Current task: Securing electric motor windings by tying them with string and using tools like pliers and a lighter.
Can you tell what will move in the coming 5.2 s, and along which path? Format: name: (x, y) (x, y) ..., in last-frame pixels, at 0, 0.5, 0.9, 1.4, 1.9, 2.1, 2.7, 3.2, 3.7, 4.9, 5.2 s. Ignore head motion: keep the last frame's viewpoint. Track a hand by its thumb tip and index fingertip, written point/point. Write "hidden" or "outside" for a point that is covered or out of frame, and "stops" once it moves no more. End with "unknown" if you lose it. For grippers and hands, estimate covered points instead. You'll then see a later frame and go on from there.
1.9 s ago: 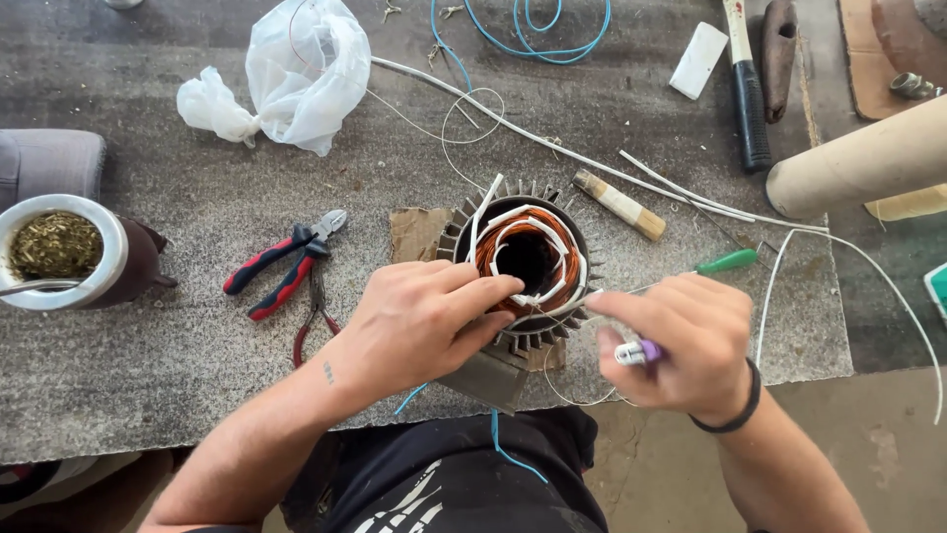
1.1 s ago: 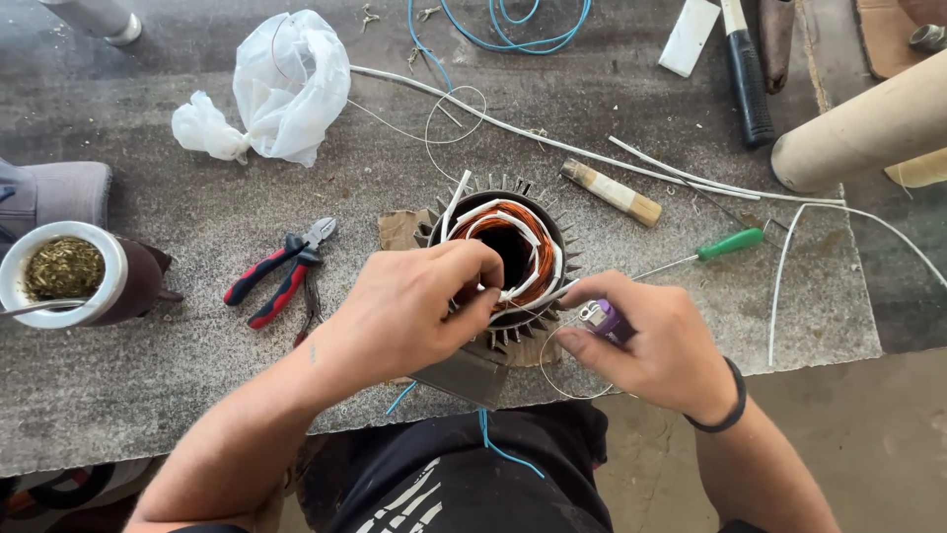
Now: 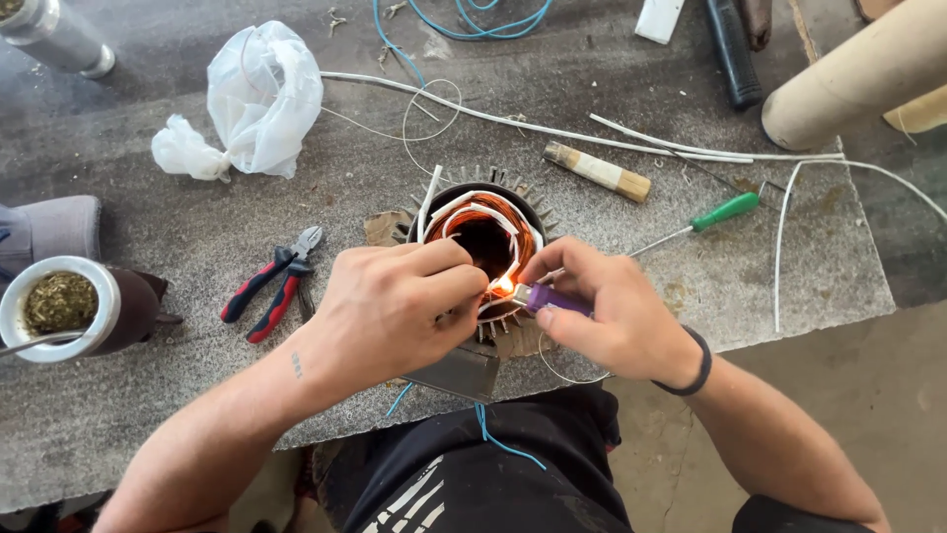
purple lighter: (553, 301) (525, 308) (522, 305) (548, 302) (633, 420) (686, 496) (540, 352) (656, 258) (656, 233) stops
thin white lacing string: (559, 373) (574, 373) (560, 359) (544, 341) (544, 341) (544, 341) (544, 341) (544, 341) (596, 328) (606, 351) (606, 351)
left hand: (477, 283)/(465, 302) (468, 291)/(465, 300) (462, 291)/(459, 305) (292, 243)/(294, 252) (257, 268)/(246, 272) (297, 277)/(287, 279) (351, 288)/(345, 285) (485, 287)/(479, 290) (482, 294)/(482, 289) (477, 307)/(442, 297) (471, 294)/(438, 295)
right hand: (542, 315)/(526, 284) (521, 323)/(507, 290) (517, 322)/(508, 287) (534, 310)/(530, 276) outside/(628, 531) (562, 450)/(637, 462) (524, 329)/(488, 289) (633, 260)/(646, 243) (580, 287)/(588, 273) (480, 364)/(500, 284) (475, 360)/(495, 280)

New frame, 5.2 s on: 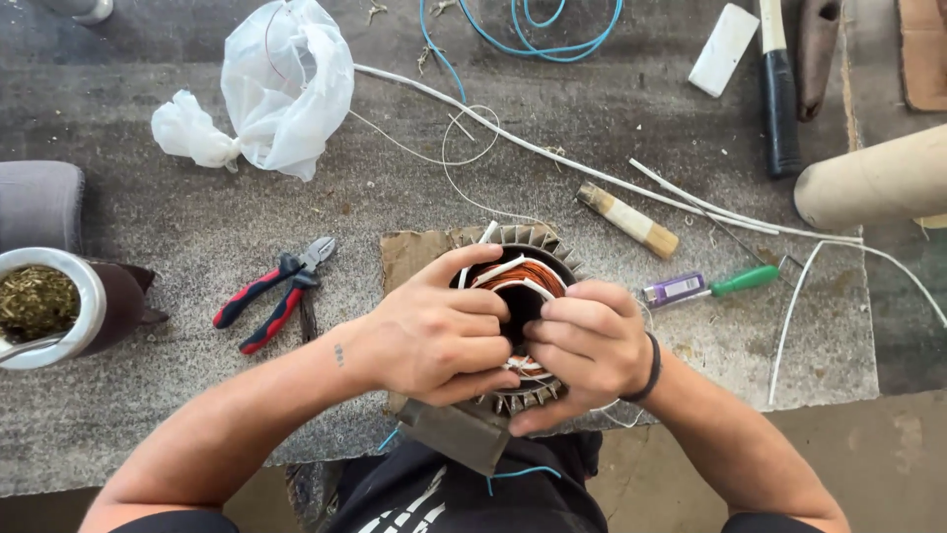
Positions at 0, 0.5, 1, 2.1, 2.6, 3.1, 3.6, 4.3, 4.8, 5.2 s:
finned electric motor stator with copper windings: (511, 308) (515, 303) (513, 310) (506, 309) (508, 302) (502, 291) (505, 292) (513, 287) (512, 297) (507, 311)
thin white lacing string: (621, 416) (621, 416) (621, 416) (621, 416) (621, 416) (621, 416) (621, 416) (621, 416) (603, 389) (519, 436)
stained cardboard piece: (407, 256) (407, 256) (412, 274) (420, 215) (419, 238) stops
left hand: (520, 377)/(478, 364) (550, 421)/(527, 339) (537, 402)/(535, 346) (479, 286)/(543, 203) (498, 401)/(481, 346) (496, 389)/(487, 326) (507, 391)/(483, 330) (489, 355)/(502, 323) (486, 368)/(509, 335) (491, 354)/(494, 347)
right hand: (509, 437)/(535, 349) (531, 315)/(508, 212) (521, 277)/(528, 249) (498, 409)/(510, 335) (486, 399)/(504, 345) (474, 374)/(501, 335) (485, 367)/(494, 352) (558, 424)/(580, 407) (535, 427)/(540, 441) outside

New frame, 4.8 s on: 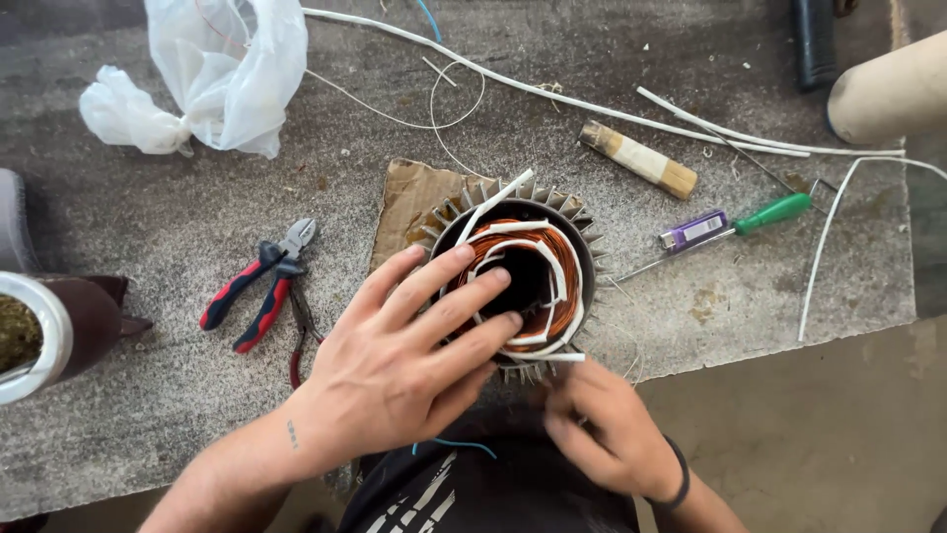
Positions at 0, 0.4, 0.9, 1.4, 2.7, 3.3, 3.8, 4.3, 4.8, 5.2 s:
thin white lacing string: (621, 355) (537, 422) (562, 427) (570, 407) (661, 392) (640, 386) (627, 401) (654, 466) (628, 420) (553, 472)
thin copper wire needle: hidden hidden hidden hidden hidden hidden (634, 495) (673, 491) (611, 432) (592, 429)
left hand: (493, 364)/(514, 325) (497, 350)/(499, 341) (493, 358)/(511, 334) (362, 253)/(378, 233) outside (634, 478)/(682, 399) outside/(624, 453) outside/(630, 461) (509, 468)/(535, 418) (413, 532)/(406, 527)
right hand: (553, 411)/(559, 423) outside outside/(631, 526) (598, 286)/(611, 217) (646, 369)/(584, 327) (828, 496)/(819, 465) (742, 512)/(705, 496) (756, 509)/(770, 486) (688, 450)/(683, 409) (634, 428)/(632, 400)

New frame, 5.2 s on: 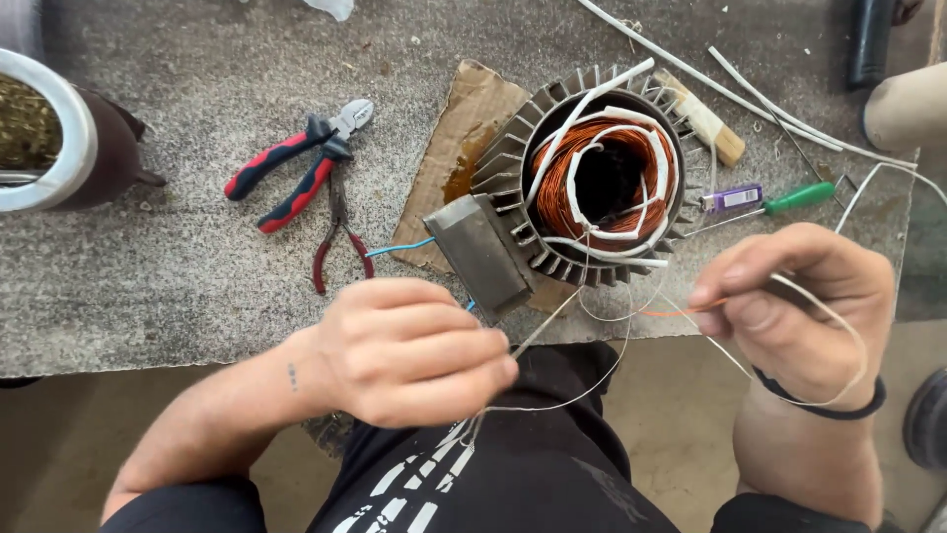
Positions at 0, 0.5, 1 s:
thin white lacing string: (599, 378) (602, 394) (530, 350)
thin copper wire needle: (684, 311) (697, 318) (652, 282)
left hand: (513, 372)/(501, 370) (479, 420)/(502, 406) (433, 334)/(438, 324)
right hand: (738, 306)/(733, 283) (751, 315)/(745, 293) (726, 259)/(723, 239)

